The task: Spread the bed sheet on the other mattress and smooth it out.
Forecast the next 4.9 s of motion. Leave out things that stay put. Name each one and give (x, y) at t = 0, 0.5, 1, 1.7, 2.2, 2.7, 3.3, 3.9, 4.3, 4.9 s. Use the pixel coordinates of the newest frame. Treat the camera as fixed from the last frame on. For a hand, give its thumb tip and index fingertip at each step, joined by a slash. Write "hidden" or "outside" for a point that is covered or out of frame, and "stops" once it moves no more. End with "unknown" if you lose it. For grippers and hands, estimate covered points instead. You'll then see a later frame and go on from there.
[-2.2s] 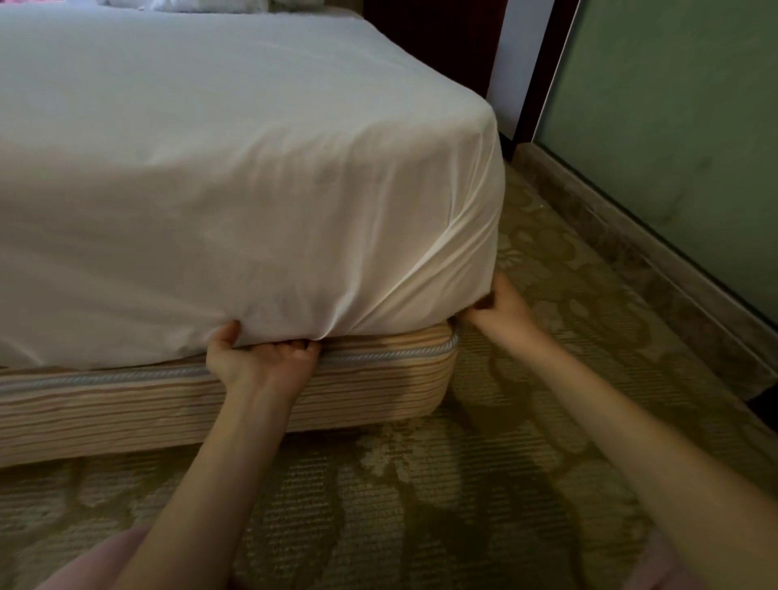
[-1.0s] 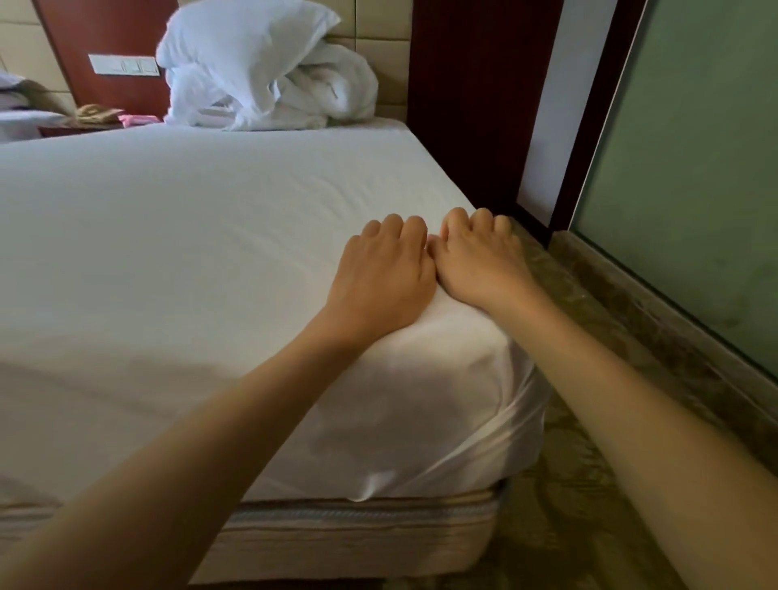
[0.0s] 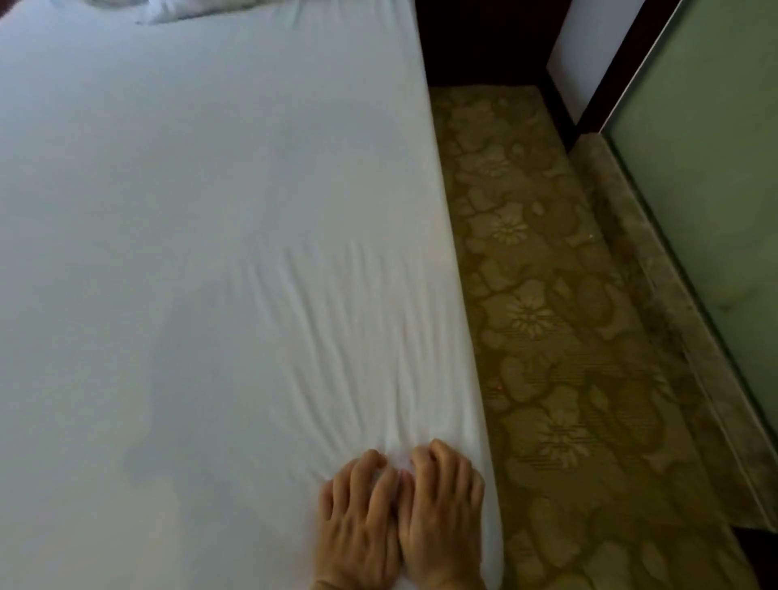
white bed sheet: (231, 255) (231, 255) (231, 255) (231, 255) (231, 255) (206, 437) (223, 404) (214, 393) (211, 396) (178, 417)
left hand: (399, 486)/(395, 470) (433, 402)/(424, 387) (470, 272)/(452, 267) (484, 249)/(478, 245) (522, 368)/(516, 354) (449, 439)/(451, 431) (469, 457)/(477, 444) (472, 460)/(450, 442) (473, 452)/(449, 432) (473, 443)/(420, 442)
right hand: (411, 459)/(419, 446) (467, 439)/(463, 443) (552, 220)/(536, 223) (481, 163)/(479, 167) (500, 277)/(493, 282) (448, 340)/(441, 338) (481, 355)/(454, 355) (489, 324)/(437, 344) (485, 324)/(430, 343) (443, 324)/(412, 332)

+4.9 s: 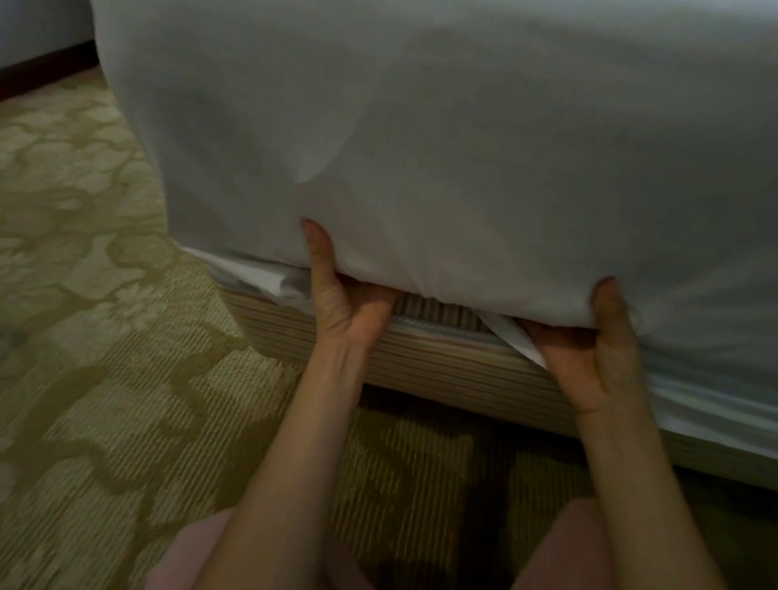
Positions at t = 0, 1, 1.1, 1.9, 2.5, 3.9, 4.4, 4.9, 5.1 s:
white bed sheet: (462, 158) (449, 142) (447, 146) (507, 145) (686, 180) (699, 196) hidden hidden hidden
left hand: (328, 211)/(365, 195) (274, 228)/(301, 201) (272, 225)/(300, 200) (317, 259)/(346, 224) (649, 384)/(674, 371) (742, 369)/(725, 353) unknown
right hand: (592, 264)/(564, 244) (593, 280)/(561, 250) (596, 287)/(562, 248) (592, 286)/(549, 260) outside/(773, 459) outside unknown

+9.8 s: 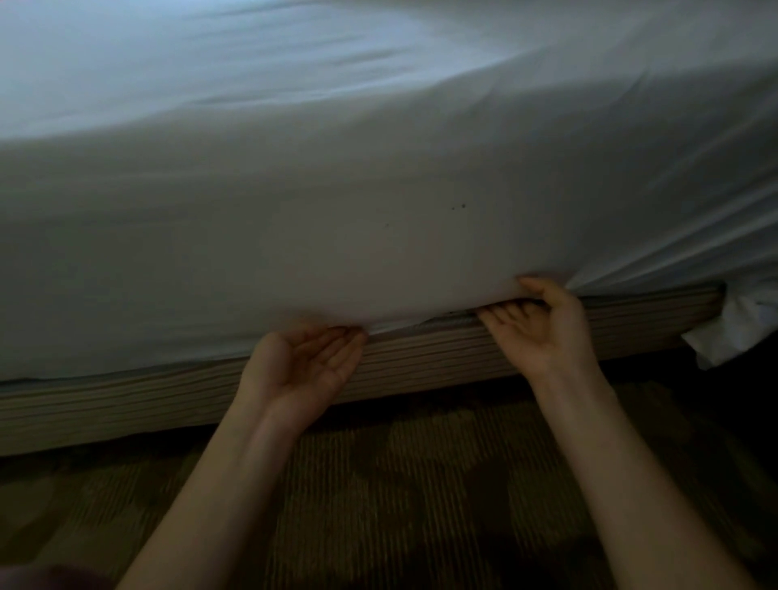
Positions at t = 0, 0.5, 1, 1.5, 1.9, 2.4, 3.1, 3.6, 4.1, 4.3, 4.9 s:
white bed sheet: (377, 164) (360, 160) (421, 156) (362, 160) (315, 173) (305, 185) (295, 169) (248, 162) (108, 162) stops
left hand: (333, 334)/(357, 328) (322, 337)/(318, 294) (345, 329)/(342, 300) (309, 344)/(312, 328) (291, 342)/(290, 330) (287, 339)/(284, 307) (239, 332)/(257, 296) (104, 357)/(142, 326) outside outside (117, 86)/(127, 83)
right hand: (518, 278)/(506, 262) (522, 275)/(501, 249) (508, 276)/(493, 270) (490, 298)/(492, 277) unknown

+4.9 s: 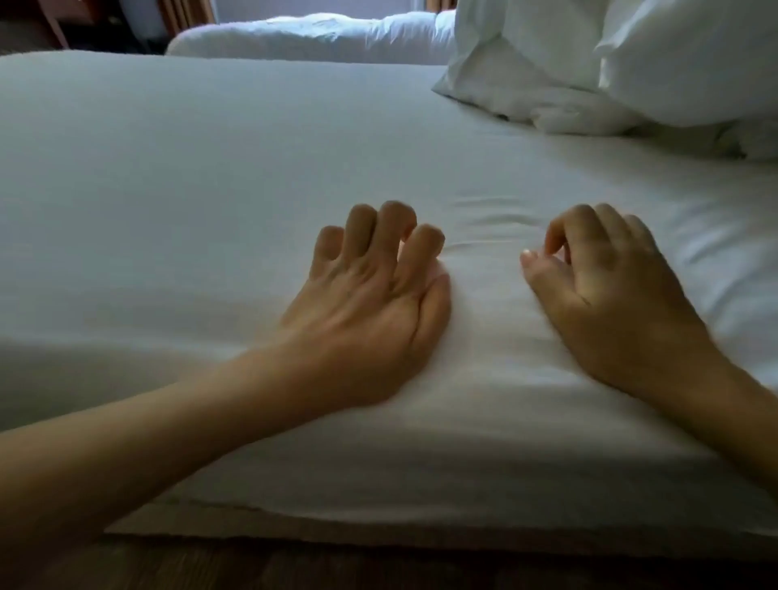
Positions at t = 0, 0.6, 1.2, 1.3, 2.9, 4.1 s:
left hand: (437, 273)/(425, 256) (427, 259)/(421, 247) unknown
right hand: (530, 242)/(551, 253) (521, 245)/(536, 263) unknown

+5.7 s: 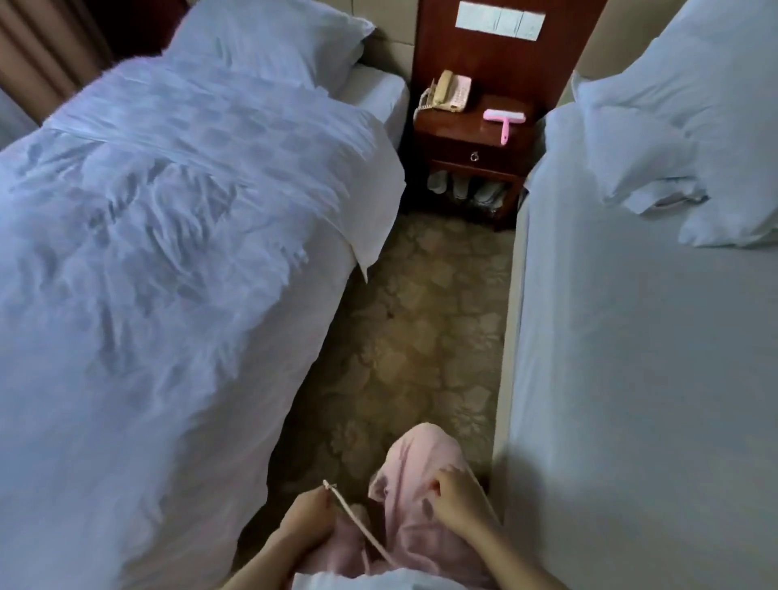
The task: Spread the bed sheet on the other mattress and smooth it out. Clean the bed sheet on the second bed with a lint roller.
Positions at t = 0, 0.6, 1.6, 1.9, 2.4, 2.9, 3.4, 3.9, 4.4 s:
pink lint roller: (504, 120) (504, 120) (502, 127) (507, 117) (543, 111) (580, 157) (627, 212) (684, 281) (713, 283)
left hand: (330, 500)/(333, 512) (417, 232)/(422, 228) (485, 113)/(486, 118) (492, 117)/(493, 118) (521, 115)/(521, 118) unknown
right hand: (437, 465)/(433, 492) (485, 233)/(478, 237) (501, 120)/(507, 125) (508, 110)/(509, 116) (543, 100)/(544, 107) unknown

